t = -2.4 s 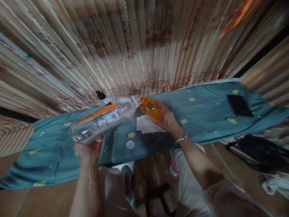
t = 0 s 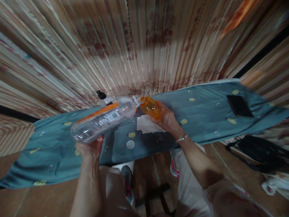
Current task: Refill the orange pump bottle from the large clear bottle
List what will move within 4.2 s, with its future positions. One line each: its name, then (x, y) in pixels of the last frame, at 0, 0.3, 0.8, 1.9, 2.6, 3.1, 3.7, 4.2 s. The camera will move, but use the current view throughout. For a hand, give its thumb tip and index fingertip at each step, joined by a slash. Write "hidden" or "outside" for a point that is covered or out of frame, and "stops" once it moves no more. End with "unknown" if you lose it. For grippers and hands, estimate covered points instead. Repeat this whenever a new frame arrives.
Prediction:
left hand: (77, 126)/(84, 124) (77, 127)/(84, 121) (77, 127)/(84, 122) (80, 124)/(86, 117) (81, 125)/(87, 117) (80, 123)/(87, 118) (80, 125)/(83, 121) (80, 126)/(84, 117)

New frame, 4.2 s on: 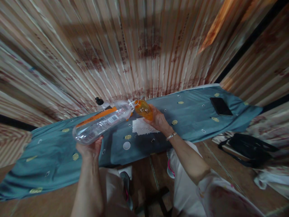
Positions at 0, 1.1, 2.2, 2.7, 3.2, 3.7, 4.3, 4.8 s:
left hand: (79, 130)/(83, 123) (83, 130)/(90, 127) (77, 132)/(85, 126) (74, 133)/(83, 124) (75, 130)/(84, 123) (73, 132)/(84, 123) (74, 129)/(84, 126) (75, 130)/(85, 126)

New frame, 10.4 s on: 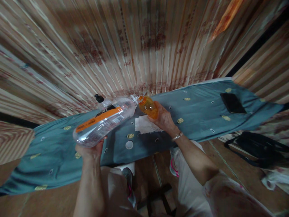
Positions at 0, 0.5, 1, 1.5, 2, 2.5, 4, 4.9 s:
left hand: (72, 128)/(85, 125) (72, 130)/(85, 125) (69, 131)/(84, 127) (73, 133)/(84, 129) (72, 133)/(85, 130) (71, 133)/(83, 128) (73, 133)/(83, 128) (70, 133)/(83, 125)

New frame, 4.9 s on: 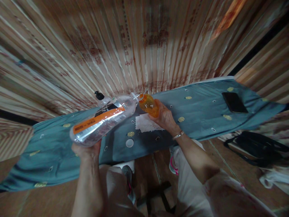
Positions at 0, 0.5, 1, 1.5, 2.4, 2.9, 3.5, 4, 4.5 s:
large clear bottle with orange label: (103, 121) (103, 121) (103, 121) (103, 121) (103, 121) (105, 121) (106, 121) (109, 121) (111, 120)
left hand: (69, 130)/(83, 122) (66, 132)/(79, 120) (68, 131)/(80, 119) (68, 131)/(80, 118) (69, 130)/(84, 121) (70, 129)/(83, 123) (79, 129)/(81, 122) (87, 131)/(87, 120) (90, 131)/(91, 120)

